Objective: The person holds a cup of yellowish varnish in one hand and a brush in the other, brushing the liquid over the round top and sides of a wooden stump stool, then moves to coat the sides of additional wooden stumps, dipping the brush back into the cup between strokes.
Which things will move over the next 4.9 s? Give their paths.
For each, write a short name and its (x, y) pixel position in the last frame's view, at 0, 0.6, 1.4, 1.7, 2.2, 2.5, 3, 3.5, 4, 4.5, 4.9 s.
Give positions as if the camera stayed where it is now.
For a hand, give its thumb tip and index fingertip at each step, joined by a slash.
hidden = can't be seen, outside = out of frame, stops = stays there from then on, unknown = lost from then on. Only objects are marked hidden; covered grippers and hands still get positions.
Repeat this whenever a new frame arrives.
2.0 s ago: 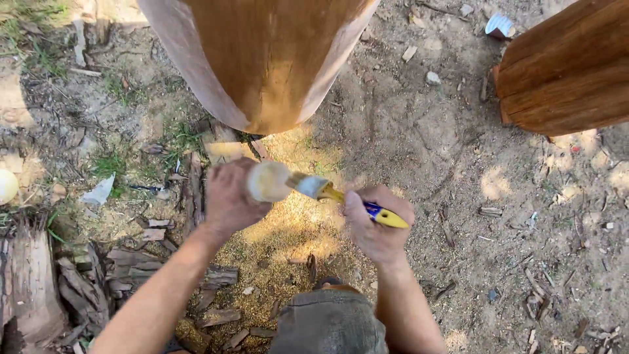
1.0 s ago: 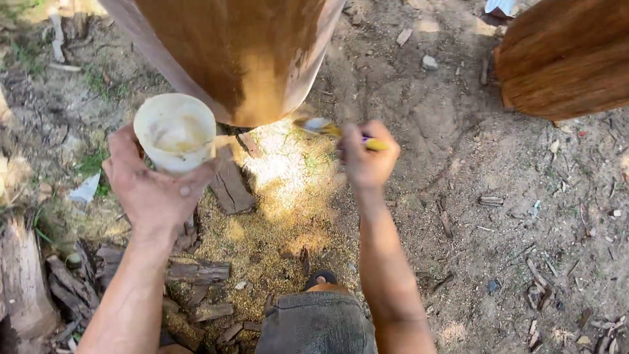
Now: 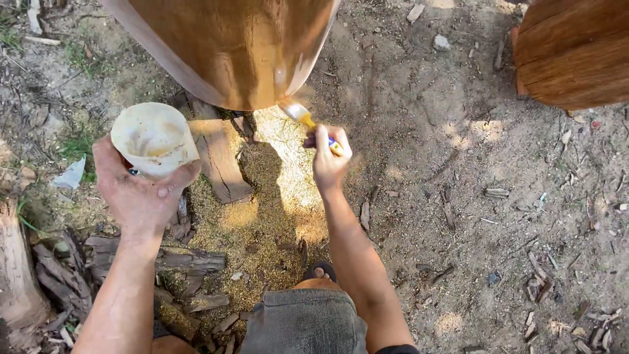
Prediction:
white plastic varnish cup: (154, 140) (167, 143) (160, 145) (158, 146) (139, 139) (124, 135) (137, 135) (139, 161) (199, 186) (217, 183) (208, 184)
yellow-handled paintbrush: (311, 124) (338, 91) (343, 98) (417, 57) (355, 79) (296, 136) (278, 148) (367, 50) (328, 106) (338, 128) (290, 169)
left hand: (187, 161)/(138, 140) (190, 165)/(153, 144) (190, 163)/(145, 138) (196, 166)/(141, 142) (173, 160)/(116, 132) (164, 154)/(96, 126) (168, 155)/(111, 126) (149, 165)/(124, 151) (228, 201)/(184, 178) (240, 204)/(203, 178) (224, 196)/(192, 176)
right hand: (323, 128)/(320, 130) (352, 91)/(346, 95) (361, 98)/(356, 104) (461, 101)/(446, 107) (401, 137)/(403, 128) (303, 170)/(299, 171) (281, 158)/(284, 156) (397, 80)/(389, 71) (339, 101)/(336, 108) (346, 132)/(343, 130) (298, 178)/(296, 178)

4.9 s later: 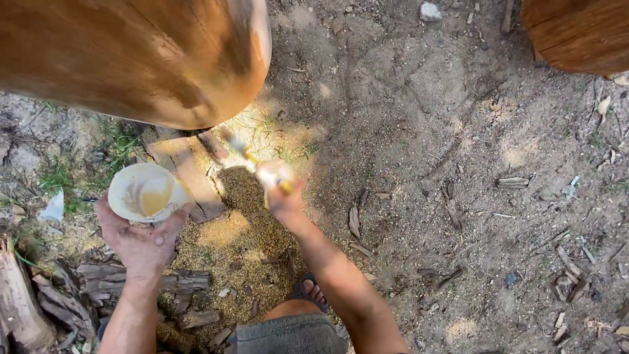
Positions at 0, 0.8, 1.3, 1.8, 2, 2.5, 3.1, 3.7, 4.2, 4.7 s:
white plastic varnish cup: (146, 193) (135, 210) (145, 210) (254, 121) (296, 97) (195, 96) (127, 158) (126, 171) (114, 186) (121, 176)
yellow-handled paintbrush: (254, 160) (272, 148) (258, 0) (344, 144) (331, 87) outside outside outside outside (334, 14)
left hand: (161, 205)/(132, 184) (172, 220)/(114, 205) (178, 222)/(121, 201) (270, 147)/(228, 103) (310, 131)/(265, 75) (236, 135)/(151, 87) (172, 181)/(99, 154) (130, 184)/(114, 158) (95, 200)/(92, 171) (49, 170)/(121, 147)
right hand: (263, 169)/(262, 169) (282, 148)/(281, 146) (317, 19)/(309, 16) (333, 134)/(344, 138) (311, 80)/(327, 78) outside outside outside outside outside/(355, 11)

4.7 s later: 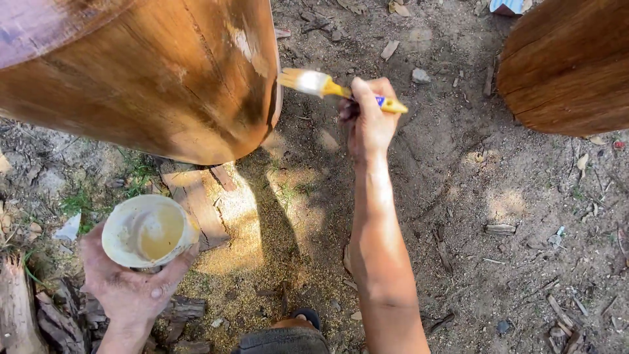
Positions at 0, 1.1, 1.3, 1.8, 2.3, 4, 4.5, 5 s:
white plastic varnish cup: (148, 231) (133, 231) (131, 233) (128, 232) (144, 226) hidden hidden hidden
yellow-handled paintbrush: (339, 90) (341, 52) (305, 112) (300, 154) (323, 103) outside outside outside
left hand: (86, 226)/(152, 208) (86, 232)/(126, 204) (73, 229)/(137, 203) (70, 233)/(150, 214) (180, 239)/(123, 210) unknown
right hand: (357, 80)/(357, 89) (362, 54)/(357, 54) (318, 111)/(316, 113) (303, 162)/(301, 161) (349, 115)/(342, 110) outside outside (305, 1)/outside

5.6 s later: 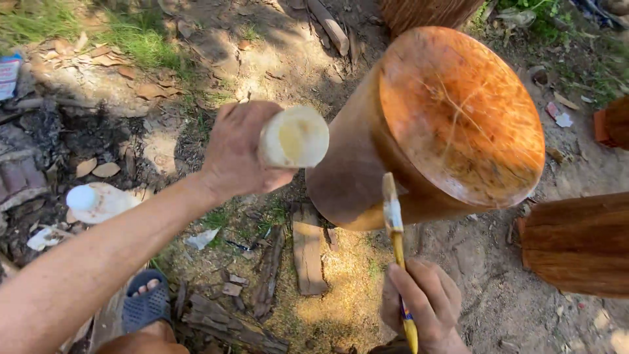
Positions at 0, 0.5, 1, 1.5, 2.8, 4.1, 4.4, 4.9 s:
white plastic varnish cup: (295, 138) (272, 143) (254, 113) (244, 129) (363, 129) (288, 133) (293, 140) (291, 143)
yellow-handled paintbrush: (399, 258) (464, 298) (342, 159) (255, 125) (398, 199) (471, 272) (491, 281) (432, 281)
left hand: (291, 170)/(279, 111) (267, 165)/(272, 117) (255, 135)/(252, 93) (227, 153)/(240, 102) (343, 154)/(358, 114) (286, 160)/(286, 119) (290, 165)/(291, 124) (283, 166)/(289, 127)
right hand: (398, 266)/(402, 261) (449, 309)/(458, 307) (334, 177)/(340, 154) (247, 127)/(250, 121) (384, 212)/(391, 201) (459, 290)/(460, 287) (468, 292)/(467, 288) (438, 310)/(434, 297)

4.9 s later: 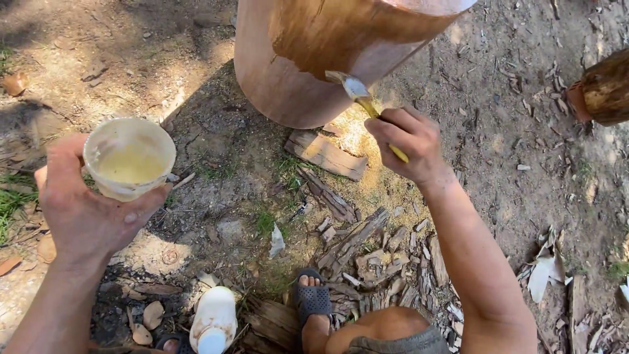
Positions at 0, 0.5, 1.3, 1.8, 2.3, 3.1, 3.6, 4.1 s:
white plastic varnish cup: (130, 159) (128, 161) (168, 176) (270, 155) (338, 103) (218, 142) (169, 174) (61, 217)
yellow-handled paintbrush: (369, 108) (396, 104) (383, 133) (404, 150) (408, 98) (441, 85) (342, 131) (316, 138)
left hand: (161, 182)/(99, 152) (160, 189)/(130, 147) (194, 203)/(145, 158) (267, 176)/(257, 139) (330, 137)/(319, 92) (242, 168)/(200, 134) (197, 201)/(143, 160) (136, 252)/(105, 227)
right hand: (390, 121)/(382, 118) (398, 128)/(389, 123) (377, 151)/(374, 146) (400, 157)/(405, 152) (402, 106)/(401, 102) (423, 95)/(432, 91) (351, 148)/(343, 143) (319, 157)/(314, 150)

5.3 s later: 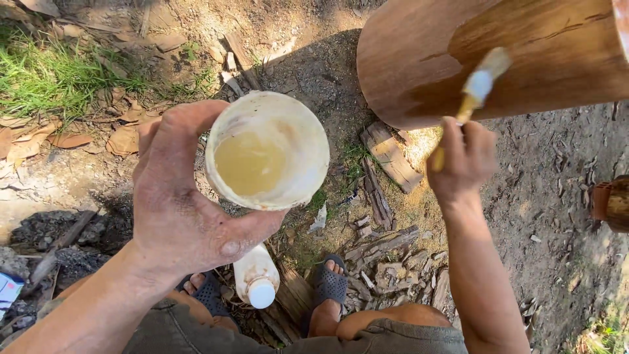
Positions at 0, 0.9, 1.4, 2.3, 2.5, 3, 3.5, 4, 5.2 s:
white plastic varnish cup: (267, 151) (247, 155) (221, 146) (216, 159) (231, 171) (299, 173) (322, 173) (362, 166) (359, 107)
yellow-handled paintbrush: (466, 108) (405, 102) (436, 119) (424, 149) (419, 157) (428, 145) (461, 139) (477, 215) (467, 158)
left hand: (279, 200)/(226, 117) (277, 211)/(223, 122) (256, 198)/(207, 118) (226, 204)/(226, 176) (238, 218)/(264, 183) (311, 208)/(295, 138) (330, 208)/(313, 139) (351, 184)/(366, 142) (363, 136)/(351, 93)
right hand: (448, 130)/(442, 122) (395, 119)/(394, 114) (432, 138)/(430, 132) (416, 161)/(421, 155) (414, 172)/(417, 165) (423, 164)/(425, 160) (449, 156)/(449, 150) (480, 220)/(483, 215) (464, 168)/(463, 163)

